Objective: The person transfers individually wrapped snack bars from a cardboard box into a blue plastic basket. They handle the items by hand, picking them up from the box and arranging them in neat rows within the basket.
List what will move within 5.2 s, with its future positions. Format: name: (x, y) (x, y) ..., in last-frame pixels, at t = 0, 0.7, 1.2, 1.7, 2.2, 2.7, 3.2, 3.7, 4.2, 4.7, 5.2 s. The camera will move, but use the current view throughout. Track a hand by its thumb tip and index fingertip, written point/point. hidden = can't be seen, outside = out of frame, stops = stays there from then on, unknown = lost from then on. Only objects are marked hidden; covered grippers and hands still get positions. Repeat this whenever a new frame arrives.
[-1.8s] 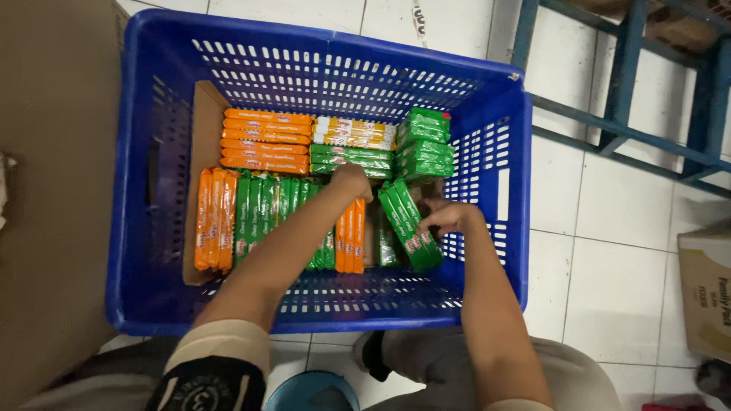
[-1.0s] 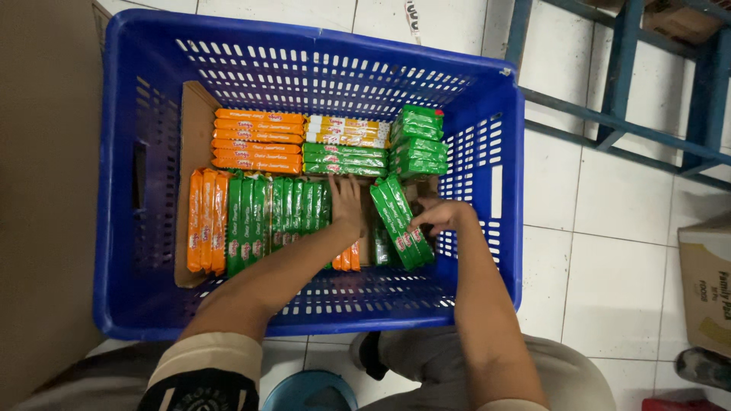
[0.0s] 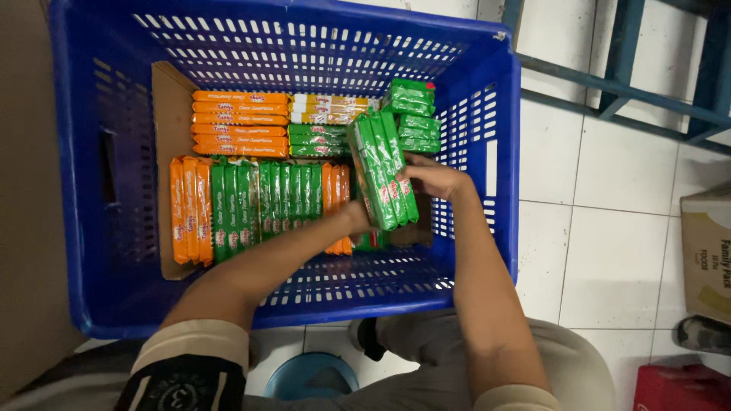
green wafer pack bundle: (383, 169) (387, 154) (388, 153) (396, 139) (402, 124) (403, 120) (399, 130) (404, 134) (352, 104) (291, 139) (314, 154)
green wafer pack bundle: (369, 237) (367, 230) (367, 230) (388, 224) (381, 226) (368, 217) (366, 216) (366, 208) stops
left hand: (349, 233)/(356, 221) (358, 221)/(351, 203) (370, 219)/(372, 207) (398, 240)/(412, 196) (409, 231)/(388, 218) (395, 205)/(375, 199) (399, 218)/(381, 202) (388, 238)/(377, 213) (304, 94)/(318, 117) (285, 136)/(265, 106) (322, 150)/(288, 126)
right hand: (384, 183)/(394, 157) (414, 166)/(407, 170) (423, 160)/(414, 166) (428, 152)/(416, 159) (429, 141)/(413, 145) (425, 139)/(414, 141) (417, 144)/(412, 146) (421, 133)/(407, 141) (326, 159)/(339, 147) (333, 156)/(339, 81) (311, 203)/(324, 139)

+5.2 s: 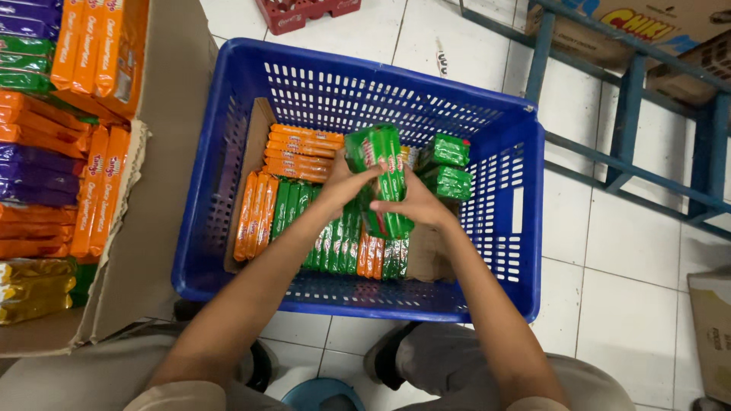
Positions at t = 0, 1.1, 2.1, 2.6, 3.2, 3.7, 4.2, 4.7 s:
green wafer pack bundle: (380, 180) (404, 186) (436, 236) (421, 234) (412, 234) (416, 243) stops
purple wafer pack bundle: (40, 176) (40, 176) (40, 176) (40, 176) (40, 176) (40, 176) (40, 176) outside
left hand: (391, 176)/(361, 158) (390, 232)/(371, 212) (391, 246)/(369, 221) (385, 239)/(370, 217) (381, 229)/(358, 203) (17, 167)/outside (30, 223)/outside outside
right hand: (373, 218)/(386, 171) (403, 171)/(416, 198) (416, 240)/(450, 238) (405, 240)/(429, 243) (397, 243)/(414, 249) (399, 243)/(405, 250) (411, 269)/(391, 255) (412, 262)/(399, 249)

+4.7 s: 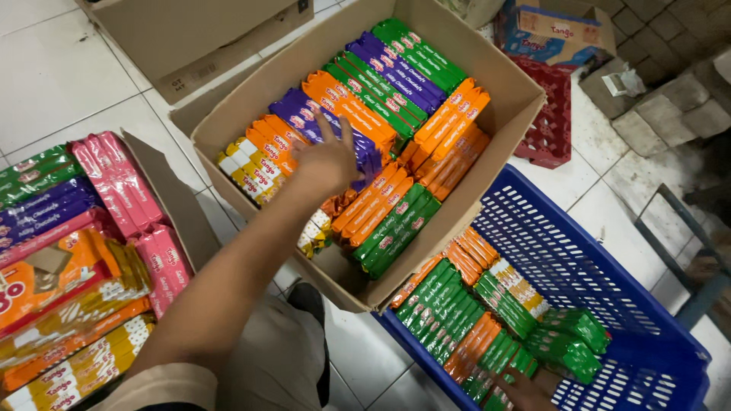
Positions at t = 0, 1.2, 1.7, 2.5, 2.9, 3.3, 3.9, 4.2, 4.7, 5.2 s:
purple wafer pack bundle: (326, 132) (601, 389) (653, 384) (621, 383) (605, 381) (640, 383) outside outside outside outside
left hand: (363, 189)/(343, 124) outside/(670, 404) outside/(620, 366) (591, 303)/(601, 320) (575, 392)/(594, 356) (594, 390)/(614, 355) outside/(525, 403) (500, 408)/(515, 409) (504, 403)/(513, 410) (509, 401)/(516, 410)
right hand: (501, 401)/(492, 380) (652, 409)/(578, 364) (619, 405)/(692, 400) outside/(630, 386) outside/(633, 380) (685, 387)/(636, 373) outside outside outside outside

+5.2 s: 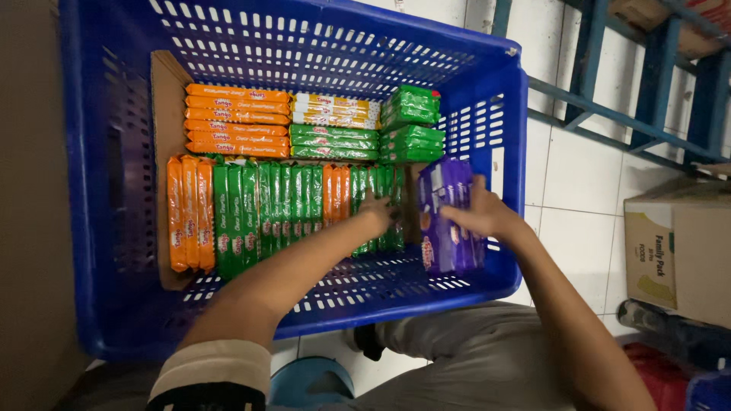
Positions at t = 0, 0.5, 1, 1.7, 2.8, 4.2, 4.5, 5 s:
purple wafer pack bundle: (449, 216) (426, 200) (419, 203) (416, 202) (401, 182) (411, 195) (403, 188) (403, 188)
left hand: (379, 235)/(392, 232) (378, 235)/(394, 231) (381, 234)/(394, 232) (375, 236)/(394, 229) (342, 217)/(356, 192) (344, 219)/(332, 195) (379, 216)/(321, 170) outside
right hand: (432, 210)/(469, 195) (411, 212)/(442, 186) (407, 216)/(436, 186) (397, 198)/(429, 175) (391, 191)/(411, 168) (385, 204)/(400, 179) (354, 277)/(359, 245) (303, 305)/(308, 275)

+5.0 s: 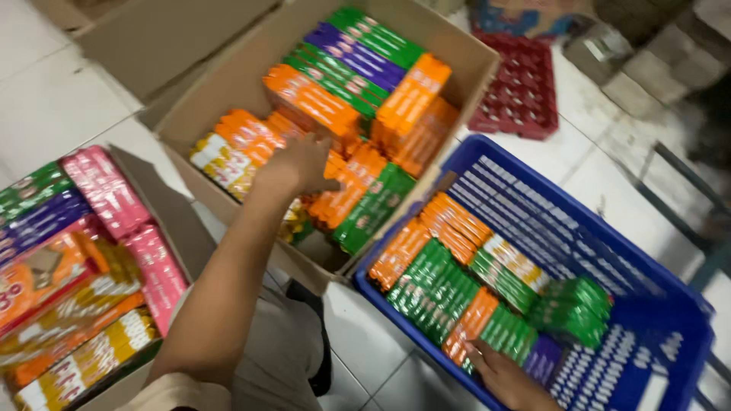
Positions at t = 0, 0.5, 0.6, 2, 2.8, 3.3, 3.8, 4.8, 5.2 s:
orange wafer pack bundle: (249, 137) (249, 137) (268, 141) (492, 303) (483, 331) (488, 328) (485, 347) stops
yellow and white wafer pack bundle: (231, 171) (231, 171) (231, 171) (231, 171) (240, 173) (264, 174) (371, 153) (498, 303) (463, 295)
left hand: (346, 194)/(333, 152) (297, 187)/(312, 159) (298, 174)/(306, 159) (477, 325)/(494, 295) (304, 242)/(291, 185) (274, 180)/(289, 164) (365, 188)/(374, 125) (484, 236)/(491, 195) (333, 139)/(333, 95)

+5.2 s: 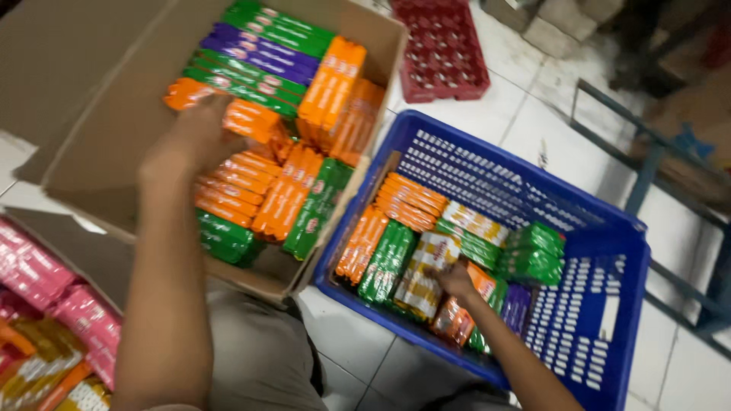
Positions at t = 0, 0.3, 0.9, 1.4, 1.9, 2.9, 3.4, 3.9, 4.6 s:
yellow and white wafer pack bundle: (427, 274) (422, 280) (432, 299) stops
orange wafer pack bundle: (228, 115) (223, 119) (242, 124) (399, 145) (491, 271) (452, 292) (485, 304) stops
orange wafer pack bundle: (331, 89) (331, 89) (331, 89) (331, 89) (331, 89) (341, 75) (345, 74) (416, 77) (450, 288)
left hand: (250, 156)/(237, 110) (251, 155)/(262, 118) (265, 153)/(241, 107) (375, 169)/(348, 116) (488, 258)/(455, 237) (344, 122)/(320, 97) (358, 100)/(330, 70) (391, 122)/(372, 100) (451, 287)/(443, 269)
right hand: (423, 278)/(433, 277) (429, 283)/(445, 291) (483, 263)/(495, 259) (526, 245)/(512, 234) (475, 285)/(471, 251) (468, 272)/(474, 264) (485, 259)/(491, 253) (501, 249)/(508, 244) (487, 300)/(471, 261)

